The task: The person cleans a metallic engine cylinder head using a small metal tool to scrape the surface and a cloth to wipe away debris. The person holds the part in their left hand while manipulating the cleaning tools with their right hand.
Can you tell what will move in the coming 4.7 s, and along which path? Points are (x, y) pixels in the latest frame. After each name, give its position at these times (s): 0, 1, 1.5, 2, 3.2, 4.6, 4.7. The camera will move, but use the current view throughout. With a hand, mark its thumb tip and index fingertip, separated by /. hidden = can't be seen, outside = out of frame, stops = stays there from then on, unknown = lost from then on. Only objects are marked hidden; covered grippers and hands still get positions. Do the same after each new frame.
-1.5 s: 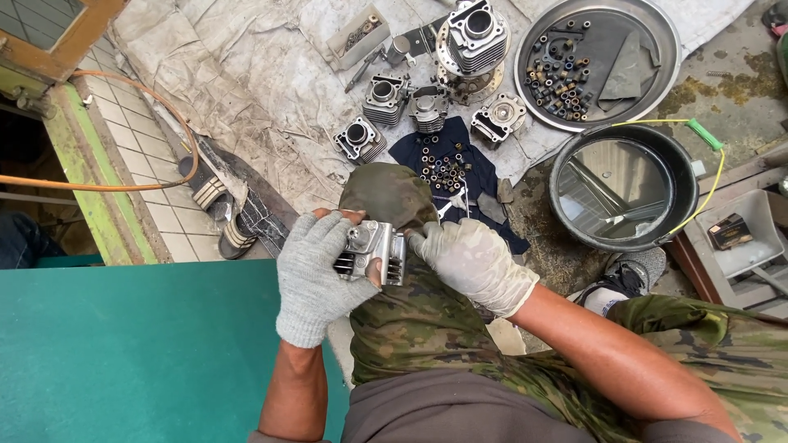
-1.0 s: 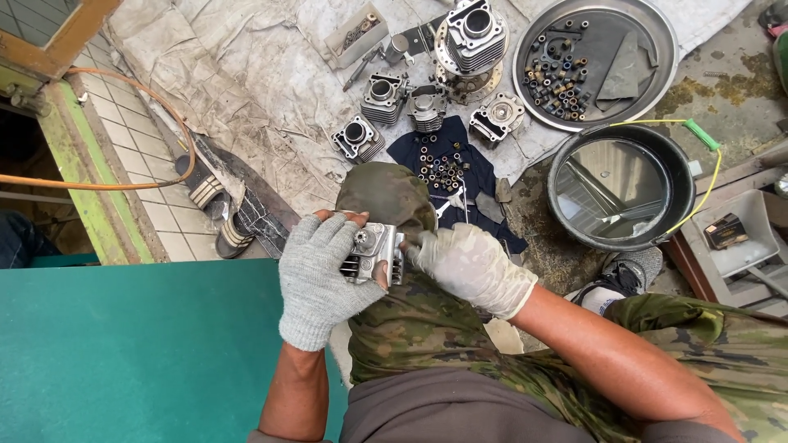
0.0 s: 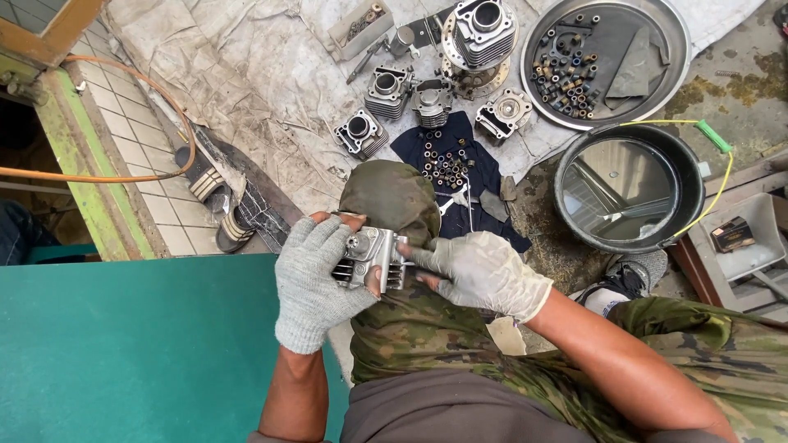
finned metal engine cylinder: (369, 258) (343, 281) (356, 288) (361, 294) stops
small metal scraper with pink loop handle: (425, 271) (405, 266) hidden hidden hidden hidden hidden
left hand: (384, 271)/(364, 225) (348, 295)/(335, 243) (368, 308)/(351, 255) (371, 320)/(356, 269) (373, 319)/(359, 267) stops
right hand: (424, 274)/(399, 247) (446, 284)/(405, 258) (446, 267)/(408, 253) (429, 308)/(402, 287) (427, 301)/(406, 285) (430, 312)/(406, 290) (431, 309)/(406, 289)

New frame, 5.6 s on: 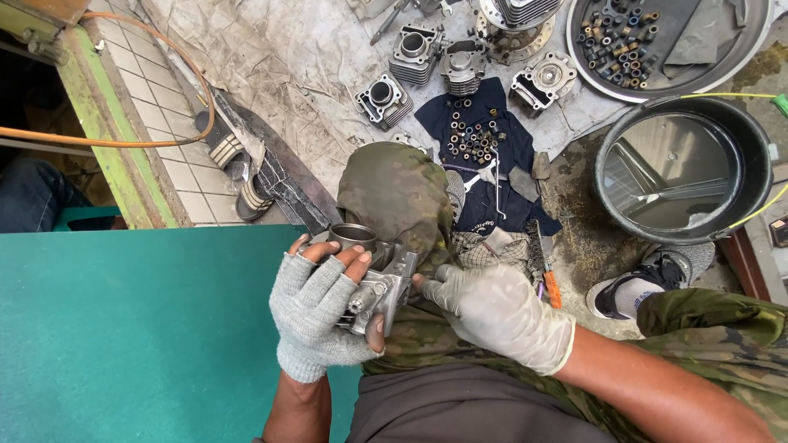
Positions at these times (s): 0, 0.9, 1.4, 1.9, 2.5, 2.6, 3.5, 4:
small metal scraper with pink loop handle: hidden hidden hidden hidden (427, 283) (420, 284) (420, 274) (419, 269)
right hand: (452, 300)/(416, 273) (436, 290)/(415, 276) (450, 268)/(423, 253) (444, 271)/(424, 255) (434, 284)/(425, 278) (440, 292)/(422, 292) (440, 298)/(415, 285) (445, 280)/(422, 262)

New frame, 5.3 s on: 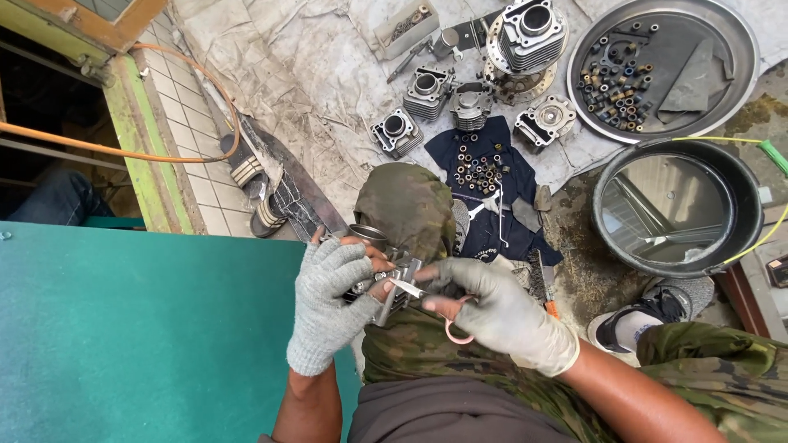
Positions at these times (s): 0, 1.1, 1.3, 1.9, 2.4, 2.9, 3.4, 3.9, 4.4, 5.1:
finned metal engine cylinder: (379, 278) (382, 287) (386, 287) (392, 282) (398, 287) (437, 315) (419, 270) (444, 241) (445, 242) (438, 240)
small metal scraper with pink loop handle: (425, 297) (421, 306) (433, 290) (608, 292) (614, 310) (531, 330) (494, 276) hidden hidden (494, 266)
left hand: (393, 278)/(390, 272) (388, 284)/(386, 282) (394, 281)/(387, 274) (414, 297)/(387, 246) (418, 288)/(396, 252) (446, 305)/(436, 283) (426, 262)/(414, 239) (463, 249)/(447, 226) (459, 251)/(447, 227) (452, 249)/(439, 231)
right hand: (426, 306)/(415, 278) (404, 321)/(398, 276) (424, 306)/(416, 283) (609, 316)/(611, 284) (616, 330)/(614, 301) (541, 342)/(531, 323) (518, 293)/(494, 267) (515, 297)/(471, 259) (513, 290)/(478, 252) (494, 280)/(482, 247)

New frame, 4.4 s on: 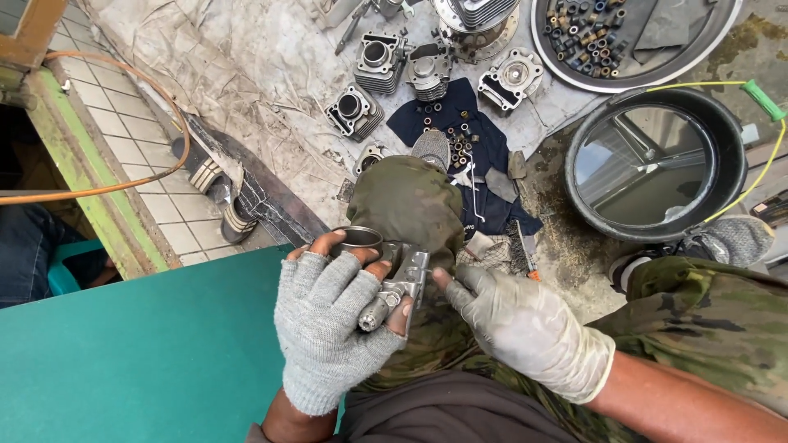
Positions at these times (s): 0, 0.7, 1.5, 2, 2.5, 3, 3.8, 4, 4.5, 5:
finned metal engine cylinder: (387, 287) (379, 286) (368, 288) (366, 287) (368, 289) (365, 284) (363, 289) (360, 288) (353, 290) (353, 293)
small metal scraper with pink loop handle: hidden (455, 282) hidden hidden (456, 281) (428, 270) (460, 282) (428, 288) (441, 280) (442, 280)
left hand: (403, 295)/(388, 268) (394, 296)/(380, 273) (385, 298)/(370, 273) (383, 296)/(369, 275) (380, 294)/(369, 275) (377, 290)/(368, 274) (375, 291)/(360, 273) (371, 292)/(362, 276) (357, 299)/(346, 266) (359, 303)/(348, 267)
right hand: (479, 301)/(436, 271) (457, 296)/(440, 263) (445, 292)/(418, 264) (445, 294)/(416, 261) (460, 291)/(447, 266) (477, 299)/(430, 265) (483, 306)/(444, 274) (461, 302)/(430, 287) (493, 303)/(441, 274) (484, 298)/(443, 273)

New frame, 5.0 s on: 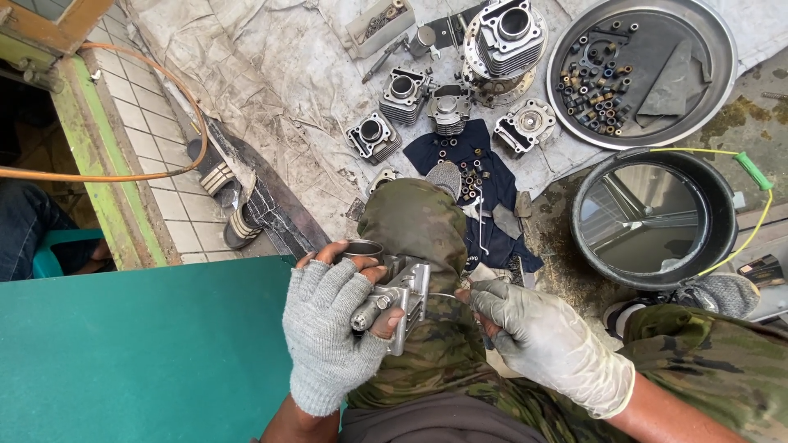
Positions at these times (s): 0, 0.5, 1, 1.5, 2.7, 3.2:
small metal scraper with pink loop handle: (459, 299) (460, 296) (463, 298) (449, 290) (440, 303) (439, 302)
left hand: (398, 307)/(383, 274) (401, 302)/(390, 275) (401, 302)/(389, 277) (401, 303)/(389, 276) (412, 311)/(398, 284) (416, 307)/(399, 282)
right hand: (498, 321)/(462, 292) (500, 325)/(464, 286) (494, 318)/(465, 288) (494, 325)/(459, 290) (461, 315)/(444, 306) (472, 335)/(445, 304)

